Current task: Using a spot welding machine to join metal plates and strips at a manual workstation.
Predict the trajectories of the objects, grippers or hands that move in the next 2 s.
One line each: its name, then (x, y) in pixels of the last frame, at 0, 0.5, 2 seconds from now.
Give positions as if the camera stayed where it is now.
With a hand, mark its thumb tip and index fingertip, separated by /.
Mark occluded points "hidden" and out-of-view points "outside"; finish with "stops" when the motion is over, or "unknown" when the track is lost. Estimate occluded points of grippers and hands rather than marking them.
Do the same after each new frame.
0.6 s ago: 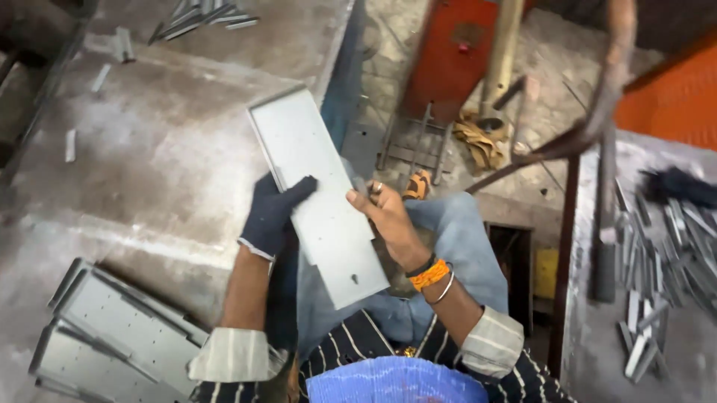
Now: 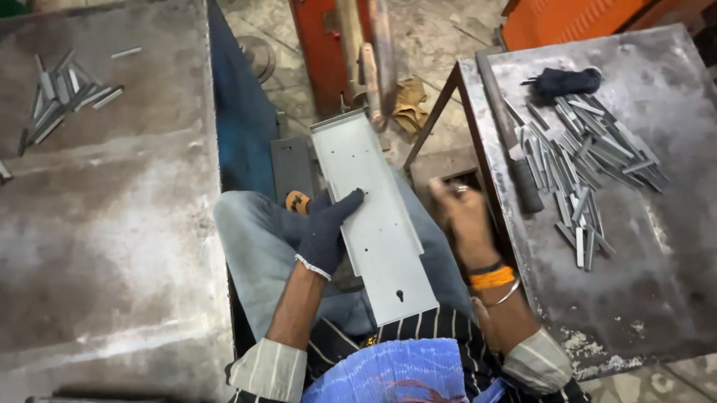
grey flanged metal plate with keyhole: (373, 216) (418, 200) (351, 196)
left hand: (358, 195)/(361, 183) (409, 175)/(409, 166) (345, 191)/(342, 183)
right hand: (435, 185)/(438, 200) (545, 201)/(557, 188) (355, 209)/(364, 184)

